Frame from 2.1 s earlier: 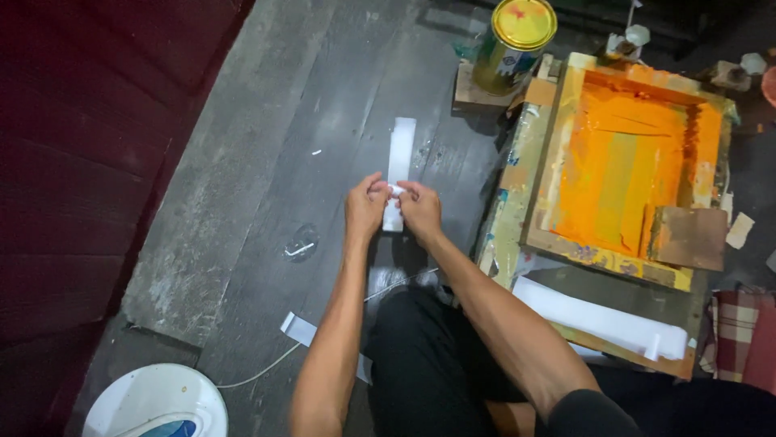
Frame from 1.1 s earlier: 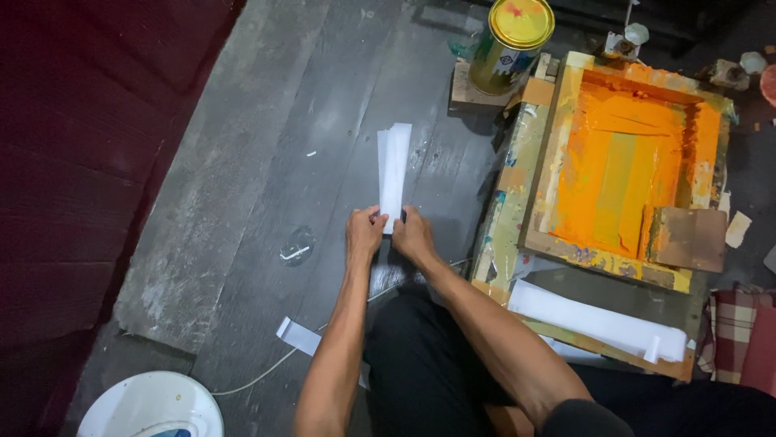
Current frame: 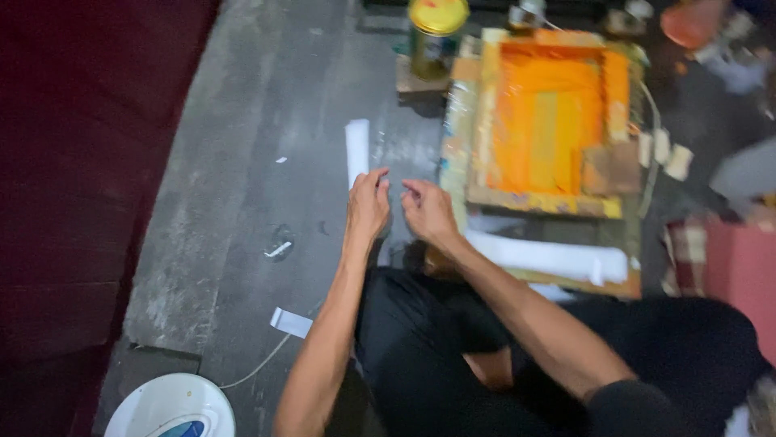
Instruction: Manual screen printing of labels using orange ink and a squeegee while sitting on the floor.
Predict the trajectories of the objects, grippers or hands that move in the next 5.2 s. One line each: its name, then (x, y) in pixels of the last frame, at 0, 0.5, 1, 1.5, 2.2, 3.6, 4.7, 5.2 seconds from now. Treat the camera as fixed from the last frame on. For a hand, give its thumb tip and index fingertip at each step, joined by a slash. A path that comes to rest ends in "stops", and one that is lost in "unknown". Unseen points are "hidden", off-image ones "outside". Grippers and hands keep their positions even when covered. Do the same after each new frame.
wooden screen printing frame with orange ink: (552, 124) (552, 124) (552, 124) (552, 124) (552, 124) (579, 82) stops
white label strip: hidden hidden hidden (593, 282) (604, 257) (581, 194) (559, 181) (559, 181)
stack of white label strips: (546, 259) (517, 258) (522, 259) (530, 266) (528, 269) (528, 269) (521, 269) (530, 274)
left hand: (384, 182)/(387, 171) (497, 276)/(501, 246) (502, 275)/(510, 248) (505, 253)/(503, 255) (491, 219)/(488, 212) (558, 123)/(544, 92) (557, 111)/(536, 76) (552, 109)/(534, 73)
right hand: (407, 198)/(403, 185) (537, 285)/(542, 250) (548, 284)/(556, 246) (556, 287)/(565, 248) (622, 250)/(618, 237) (558, 226)/(546, 213) (579, 270)/(575, 242) (528, 260)/(516, 255)

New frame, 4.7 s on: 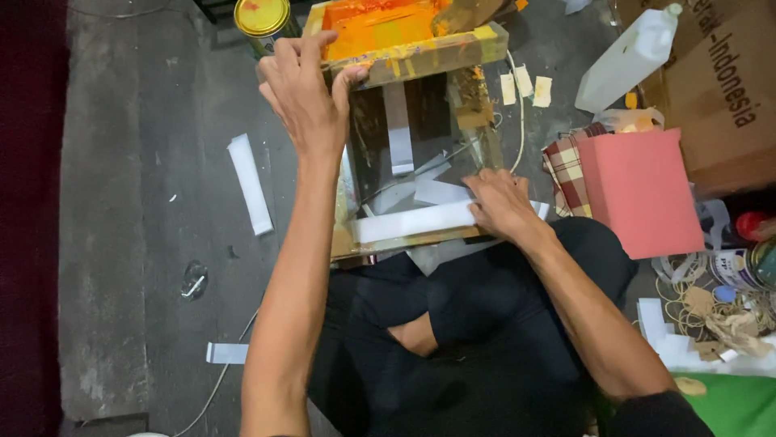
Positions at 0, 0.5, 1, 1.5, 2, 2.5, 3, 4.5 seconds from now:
wooden screen printing frame with orange ink: (400, 29) (401, 34) (402, 28) (404, 17) (402, 23) (400, 24) (399, 21) (410, 81)
left hand: (367, 59)/(331, 31) (365, 59)/(331, 30) (365, 57)/(334, 26) (369, 51)/(337, 22) (367, 55)/(336, 27) (364, 55)/(335, 28) (362, 47)/(330, 22) (386, 159)/(378, 145)
right hand: (475, 205)/(466, 181) (422, 208)/(414, 207) (421, 235)/(401, 208) (407, 196)/(407, 169) (409, 186)/(410, 162) (410, 185)/(411, 164) (414, 184)/(413, 160) (441, 215)/(426, 204)

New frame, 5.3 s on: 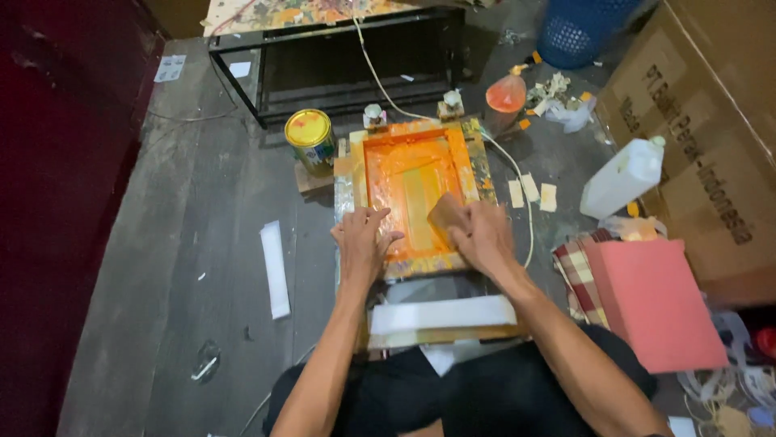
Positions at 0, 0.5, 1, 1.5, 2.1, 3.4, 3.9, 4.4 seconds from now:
wooden squeegee: (450, 218) (399, 165) (403, 218) (407, 230) (403, 180) (403, 184) (402, 209) (405, 254)
left hand: (405, 236)/(391, 213) (397, 183)/(402, 169) (396, 231)/(404, 219) (394, 237)/(407, 226) (395, 194)/(401, 181) (394, 198)/(403, 189) (389, 221)/(402, 210) (390, 259)/(403, 249)
right hand: (452, 233)/(466, 224) (410, 174)/(411, 174) (422, 223)/(425, 224) (426, 233)/(432, 233) (419, 190)/(423, 191) (419, 194)/(425, 195) (419, 216)/(426, 214) (424, 261)/(434, 257)

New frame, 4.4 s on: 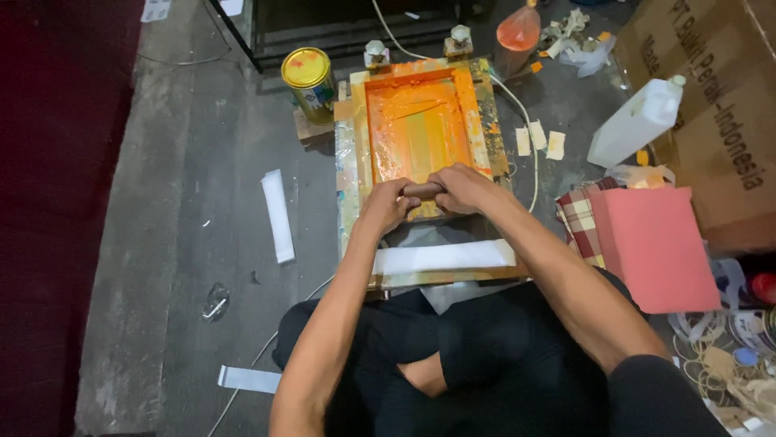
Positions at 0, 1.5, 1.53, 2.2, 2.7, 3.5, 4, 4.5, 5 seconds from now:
wooden squeegee: (422, 191) (423, 198) (424, 198) (414, 124) (417, 178) (474, 156) (475, 160) (475, 166) (418, 109)
left hand: (404, 201)/(417, 192) (410, 211)/(422, 199) (410, 209)/(422, 197) (402, 136)/(415, 124) (403, 192)/(416, 180) (415, 208)/(392, 165) (418, 218)/(388, 172) (420, 223)/(388, 181) (404, 128)/(407, 96)
right hand: (439, 202)/(450, 198) (442, 204)/(451, 202) (443, 203)/(451, 200) (430, 128)/(437, 126) (438, 181)/(444, 182) (468, 163)/(481, 162) (470, 165)/(490, 153) (466, 176)/(488, 168) (432, 114)/(430, 110)

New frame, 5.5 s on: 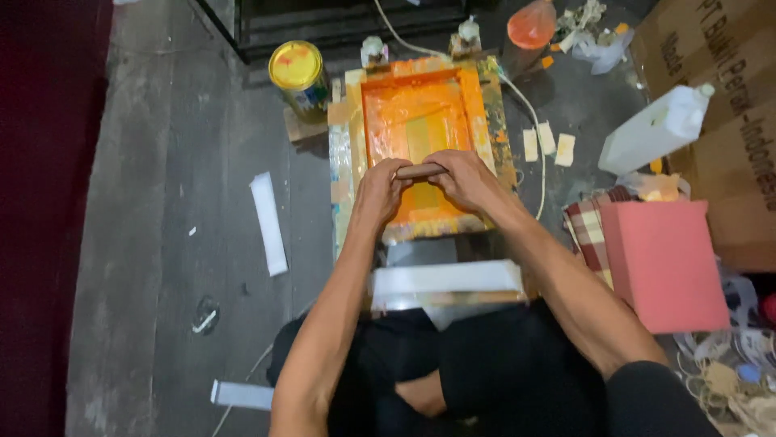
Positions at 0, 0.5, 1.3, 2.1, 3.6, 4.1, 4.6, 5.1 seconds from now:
wooden screen printing frame with orange ink: (420, 148) (420, 148) (419, 143) (424, 124) (425, 85) (426, 84) (423, 95) (425, 140)
wooden squeegee: (418, 171) (423, 208) (483, 166) (493, 158) stops
white label strip: hidden hidden hidden hidden (426, 171) (421, 175) (432, 239) (483, 327)
left hand: (405, 182)/(414, 170) (400, 219)/(416, 205) (409, 237)/(374, 180) (406, 199)/(362, 141) (388, 123)/(355, 88) (390, 123)/(359, 88) (394, 153)/(380, 135) (402, 235)/(397, 216)
right hand: (438, 174)/(422, 168) (439, 218)/(431, 214) (490, 169)/(497, 182) (472, 193)/(529, 142) (435, 228)/(431, 201) (432, 227)/(437, 224) (472, 259)/(458, 257) (504, 283)/(495, 293)

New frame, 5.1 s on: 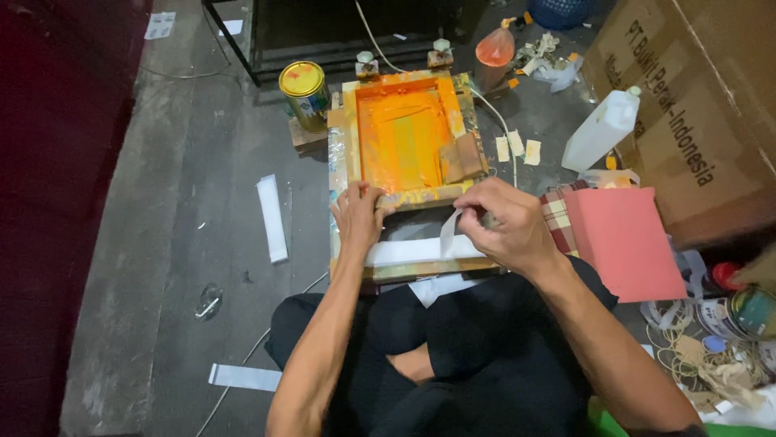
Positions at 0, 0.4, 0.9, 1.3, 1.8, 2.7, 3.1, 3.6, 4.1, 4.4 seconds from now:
wooden screen printing frame with orange ink: (409, 140) (399, 135) (400, 126) stops
white label strip: (449, 231) (371, 180) (220, 150) (259, 192) stops
stack of white label strips: (434, 250) (434, 250) (434, 250) (434, 250) (434, 250) (434, 250) (434, 250) (434, 250) (418, 230) (415, 239)
left hand: (388, 212)/(384, 195) (369, 196)/(365, 185) (241, 216)/(240, 213) (258, 228)/(270, 229) (279, 235)/(276, 233) (289, 243)/(278, 237) (292, 247)/(282, 234) (288, 239)/(270, 221) (385, 242)/(380, 215) (388, 258)/(386, 227)
right hand: (466, 203)/(458, 208) (399, 156)/(391, 156) (246, 155)/(237, 152) (275, 225)/(265, 219) (281, 231)/(268, 223) (294, 234)/(291, 222) (293, 234)/(288, 222) (300, 223)/(294, 208) (424, 226)/(409, 208) (435, 248)/(427, 221)

